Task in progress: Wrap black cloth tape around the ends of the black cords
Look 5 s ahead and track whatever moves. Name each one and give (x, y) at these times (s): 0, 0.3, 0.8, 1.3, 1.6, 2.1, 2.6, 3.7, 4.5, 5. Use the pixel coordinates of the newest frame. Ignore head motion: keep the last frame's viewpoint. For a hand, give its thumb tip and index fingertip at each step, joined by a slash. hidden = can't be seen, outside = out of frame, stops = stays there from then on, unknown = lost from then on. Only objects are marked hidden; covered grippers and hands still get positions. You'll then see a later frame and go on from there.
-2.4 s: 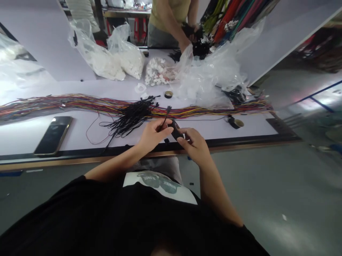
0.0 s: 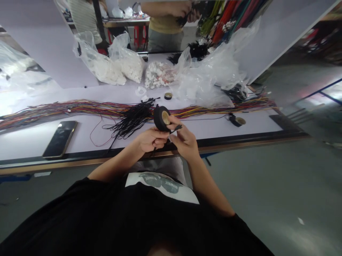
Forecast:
black cloth tape roll: (162, 118) (173, 142) (165, 119) (159, 141) (166, 128) (155, 124) (164, 119) (162, 126) (168, 140) (160, 124)
black cord with connector: (172, 132) (175, 129) (177, 128) (178, 130) (175, 130) (175, 134) (175, 129) (179, 128) (180, 130) (182, 131)
left hand: (171, 135)/(165, 133) (168, 134)/(166, 131) (169, 129)/(162, 127) (164, 160)/(166, 133) (166, 131)/(164, 134) (162, 123)/(165, 129) (166, 133)/(159, 129) (165, 132)/(162, 133) (165, 153)/(164, 133) (164, 130)/(158, 127)
right hand: (170, 134)/(164, 126) (174, 128)/(170, 128) (171, 126)/(172, 127) (173, 128)/(174, 131) (169, 128)/(170, 130) (167, 131)/(168, 135) (170, 127)/(172, 130) (168, 126)/(170, 127) (170, 128)/(174, 131) (168, 130)/(169, 131)

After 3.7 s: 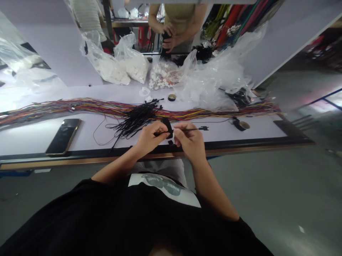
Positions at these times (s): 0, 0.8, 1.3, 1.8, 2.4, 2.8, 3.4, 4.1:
black cloth tape roll: (167, 128) (172, 142) (164, 125) (161, 143) (166, 128) (167, 133) (169, 141) (164, 127)
black cord with connector: (184, 130) (184, 133) (187, 134) (190, 132) stops
left hand: (170, 134)/(167, 134) (169, 155)/(169, 135) (168, 132)/(163, 128) (166, 158)/(160, 129) (168, 137)/(167, 138) unknown
right hand: (173, 128)/(175, 129) (174, 130)/(179, 133) (173, 132)/(174, 133) (177, 131)/(180, 133) (171, 133)/(173, 135) (171, 133)/(173, 136) (172, 133)/(175, 136) (172, 130)/(174, 133)

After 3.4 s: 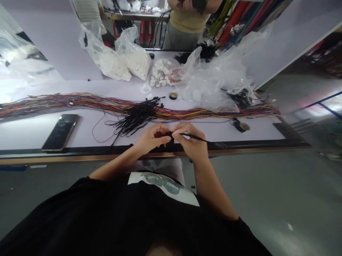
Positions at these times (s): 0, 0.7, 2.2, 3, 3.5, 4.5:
black cloth tape roll: (170, 140) (165, 126) (171, 146) (167, 134) (160, 124) (164, 129)
black cord with connector: (192, 136) (191, 133) (191, 134) (193, 130) (191, 143) (196, 136)
left hand: (171, 138)/(167, 134) (167, 131)/(161, 134) (167, 138)/(165, 135) (162, 135)/(162, 138) (165, 134)/(160, 136) (165, 135)/(166, 131)
right hand: (174, 132)/(177, 136) (174, 129)/(175, 132) (172, 131)/(175, 135) (167, 131)/(170, 133) (168, 133)/(169, 137) (167, 129)/(170, 135)

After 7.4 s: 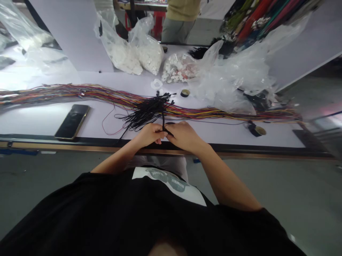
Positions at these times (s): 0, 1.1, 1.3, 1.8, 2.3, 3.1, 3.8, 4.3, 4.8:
black cloth tape roll: (170, 126) hidden hidden (170, 116) (176, 123) (207, 123) (179, 119) (175, 124) (170, 130)
black cord with connector: (163, 119) (154, 115) (151, 109) (161, 113) (174, 120) (205, 117) (202, 126) stops
black cord with connector: hidden hidden hidden hidden hidden hidden (164, 97) (160, 131) (162, 118)
left hand: (166, 134)/(164, 138) (155, 127)/(154, 131) (151, 123)/(150, 126) (162, 135)/(157, 140) (161, 127)/(156, 130) (164, 116)/(163, 113) (154, 100)/(157, 103) (165, 125)/(163, 129) (162, 118)/(159, 120)
right hand: (167, 133)/(166, 133) (159, 125)/(156, 124) (153, 121)/(151, 120) (168, 118)/(160, 110) (163, 121)/(164, 123) (195, 120)/(200, 123) (177, 108)/(172, 113) (165, 115)/(158, 121) (170, 133)/(169, 113)

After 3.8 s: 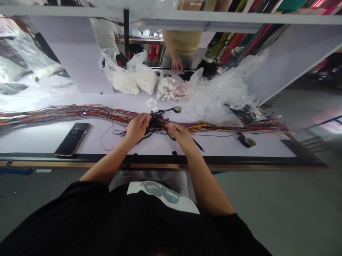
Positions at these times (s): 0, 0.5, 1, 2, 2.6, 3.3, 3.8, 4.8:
black cloth tape roll: (171, 133) (167, 138) (163, 144) (172, 143) (168, 138) (164, 132) (170, 157) (154, 134)
black cord with connector: (156, 114) (154, 145) (155, 133) (161, 133) (166, 137) (167, 137) (173, 138) (176, 137)
left hand: (148, 117)/(151, 120) (158, 140)/(157, 143) (155, 133)/(153, 135) (158, 135)/(156, 135) (161, 142)/(160, 140) (166, 141)/(160, 139) (166, 144)/(162, 143) (165, 145)/(161, 138)
right hand: (168, 124)/(165, 128) (157, 130)/(151, 136) (163, 146)/(161, 128) (170, 140)/(166, 141) (163, 140)/(161, 144) (166, 140)/(160, 135) (170, 137)/(169, 142) (170, 133)/(171, 139)

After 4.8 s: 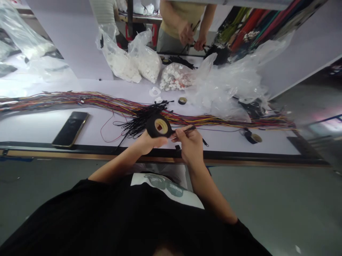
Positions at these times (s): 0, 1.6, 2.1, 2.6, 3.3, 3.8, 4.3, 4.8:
black cloth tape roll: (159, 127) (171, 141) (164, 123) (160, 144) (162, 124) (154, 125) (167, 143) (158, 125)
left hand: (172, 140)/(166, 132) (168, 162)/(168, 141) (168, 132)/(162, 132) (163, 161)/(166, 131) (166, 131)/(162, 126) (164, 132)/(162, 132) (164, 137)/(164, 139) (163, 132)/(159, 132)
right hand: (177, 127)/(177, 133) (172, 128)/(175, 135) (169, 131)/(170, 133) (174, 126)/(178, 132) (167, 130)/(170, 133) (171, 130)/(174, 134) (170, 130)/(174, 135) (167, 132)/(169, 137)

